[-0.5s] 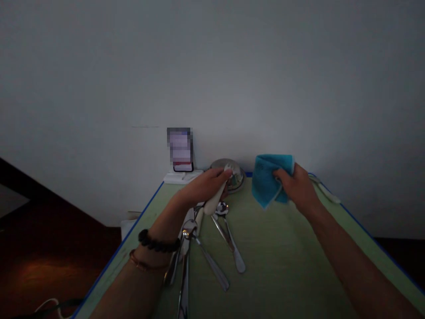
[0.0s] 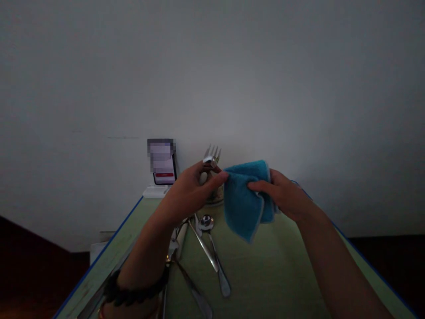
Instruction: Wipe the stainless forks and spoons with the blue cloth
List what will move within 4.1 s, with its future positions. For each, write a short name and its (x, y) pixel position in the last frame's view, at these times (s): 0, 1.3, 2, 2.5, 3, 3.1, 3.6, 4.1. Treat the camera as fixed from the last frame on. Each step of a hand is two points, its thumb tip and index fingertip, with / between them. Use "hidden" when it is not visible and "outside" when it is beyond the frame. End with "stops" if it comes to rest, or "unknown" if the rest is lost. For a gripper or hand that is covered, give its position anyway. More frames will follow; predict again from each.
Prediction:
blue cloth: (246, 198) (230, 218) (239, 212) (264, 193) (238, 188) (232, 191) (237, 187) (248, 195)
white-handled fork: (207, 172) (206, 190) (203, 178) (219, 196) (217, 184) (216, 182) (221, 182) (227, 189)
left hand: (226, 176)/(221, 175) (228, 205)/(227, 189) (226, 191)/(221, 183) (222, 196)/(224, 202) unknown
right hand: (248, 183)/(244, 179) (235, 237)/(230, 204) (226, 198)/(232, 182) (256, 174)/(256, 165) (237, 185)/(229, 174) (230, 189)/(222, 177) (233, 187)/(227, 172) (249, 175)/(244, 168)

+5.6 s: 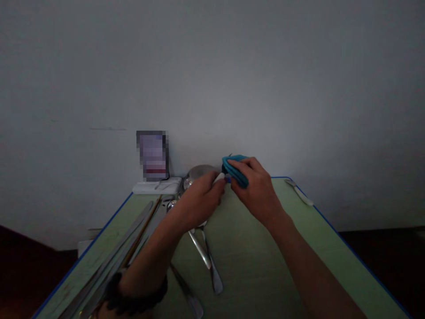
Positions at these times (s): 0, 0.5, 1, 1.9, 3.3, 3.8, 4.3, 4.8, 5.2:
blue cloth: (236, 171) (245, 179) (234, 181) (239, 182) (233, 190) (243, 178) (239, 183) (245, 184) (254, 189)
left hand: (227, 181)/(224, 190) (224, 183)/(221, 192) (225, 182)/(223, 195) (223, 180)/(218, 195) (228, 183)/(223, 196) (229, 181)/(223, 193) (225, 181)/(220, 196) (225, 182)/(217, 198) (224, 182)/(217, 199)
right hand: (233, 177)/(227, 161) (254, 163)/(247, 156) (233, 176)/(226, 166) (236, 173)/(228, 164) (231, 176)/(228, 170) (240, 170)/(240, 159) (234, 176)/(232, 169) (239, 175)/(238, 172) (245, 172)/(246, 169)

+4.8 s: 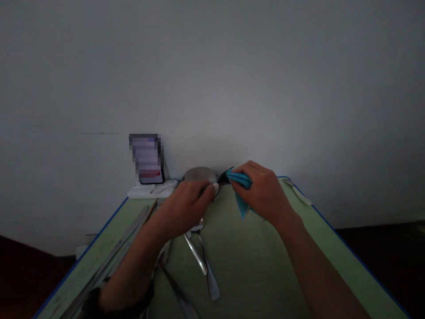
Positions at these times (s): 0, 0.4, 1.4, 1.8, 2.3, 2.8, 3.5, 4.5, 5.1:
blue cloth: (240, 188) (249, 193) (239, 201) (239, 188) (250, 192) (238, 188) (249, 201) (254, 196) (234, 192)
white-handled fork: (215, 186) (215, 185) (220, 185) (217, 186) (214, 187) (213, 186) (211, 188) (203, 186) (207, 186)
left hand: (218, 187)/(210, 204) (218, 187)/(211, 205) (224, 187)/(223, 202) (216, 180)/(217, 204) (215, 197)/(215, 197) (219, 189)/(216, 199) (215, 192)/(215, 201) (205, 192)/(206, 202) (214, 191)/(210, 201)
right hand: (234, 179)/(232, 176) (239, 176)/(240, 173) (234, 177)/(235, 176) (233, 181)/(232, 177) (245, 169)/(246, 164) (229, 188)/(224, 181) (247, 168)/(245, 167) (251, 168)/(247, 166) (228, 180)/(228, 173)

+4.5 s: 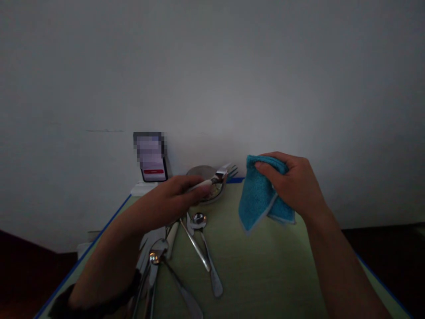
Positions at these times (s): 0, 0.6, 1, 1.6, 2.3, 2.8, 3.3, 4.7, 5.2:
blue cloth: (261, 192) (241, 187) (234, 192) (245, 192) (244, 197) (248, 191) (252, 192) (260, 191) (255, 193)
white-handled fork: (209, 182) (214, 181) (212, 180) (219, 176) (221, 175) (224, 170) (225, 171) (226, 170) (229, 170)
left hand: (212, 187)/(212, 198) (221, 186)/(216, 197) (221, 183)/(218, 193) (215, 192)/(222, 188) (224, 177)/(218, 183) (215, 173)/(222, 176) (220, 182)/(224, 171) (218, 179)/(224, 168) (220, 180)/(228, 169)
right hand: (259, 164)/(254, 163) (235, 176)/(235, 169) (229, 183)/(228, 174) (238, 175)/(239, 168) (232, 180)/(236, 171) (242, 171)/(245, 162) (246, 169)/(246, 164) (257, 163)/(257, 163) (252, 165)/(256, 162)

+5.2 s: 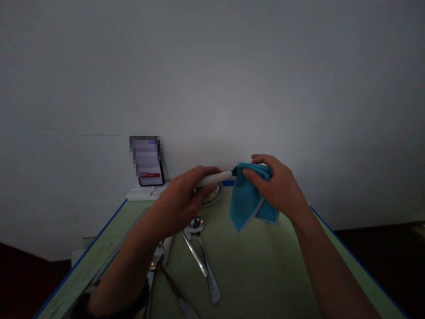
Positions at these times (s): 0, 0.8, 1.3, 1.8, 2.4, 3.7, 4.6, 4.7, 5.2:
blue cloth: (250, 197) (243, 215) (246, 220) (237, 205) (237, 212) (246, 223) (247, 214) (245, 211) (252, 221)
white-handled fork: (224, 175) (217, 189) (214, 194) (206, 189) (210, 190) (217, 196) (223, 190) (222, 189) (222, 195)
left hand: (215, 185)/(223, 174) (223, 194)/(219, 206) (224, 198)/(220, 201) (215, 191)/(209, 200) (218, 192)/(211, 204) (225, 201)/(219, 210) (228, 197)/(218, 204) (227, 197)/(217, 204) (226, 202)/(215, 211)
right hand: (247, 170)/(251, 166) (227, 194)/(225, 180) (230, 202)/(226, 171) (242, 192)/(243, 175) (232, 192)/(231, 177) (227, 201)/(222, 194) (234, 181)/(243, 179) (234, 180)/(242, 177) (235, 187)/(237, 183)

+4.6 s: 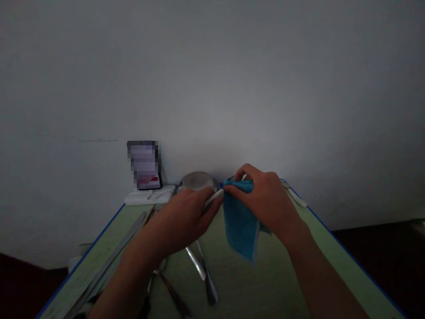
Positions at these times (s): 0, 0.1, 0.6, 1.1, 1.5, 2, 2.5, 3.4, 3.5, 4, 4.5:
blue cloth: (242, 217) (240, 214) (246, 224) (255, 216) (249, 212) (243, 208) (249, 201) (241, 195) (236, 202) (235, 200) (241, 205)
white-handled fork: (218, 193) (217, 193) (217, 198) (212, 194) (213, 195) (215, 195) (215, 190) (212, 185) (212, 187) (213, 185) (218, 194)
left hand: (223, 200)/(214, 208) (222, 200)/(213, 207) (220, 205)/(211, 215) (216, 204)/(207, 215) (217, 201)/(209, 214) (216, 200)/(217, 197) (218, 200)/(225, 192) (219, 193)/(214, 207) (219, 195)/(214, 205) (214, 190)/(210, 196) (217, 195)/(214, 212)
right hand: (228, 185)/(238, 182) (229, 183)/(237, 180) (229, 190)/(232, 186) (238, 182)/(242, 182) (232, 189)/(236, 189) (232, 188)/(231, 186) (237, 179)/(240, 178) (233, 176)/(235, 170) (231, 177)/(233, 173) (235, 172)/(238, 169) (235, 177)/(237, 174)

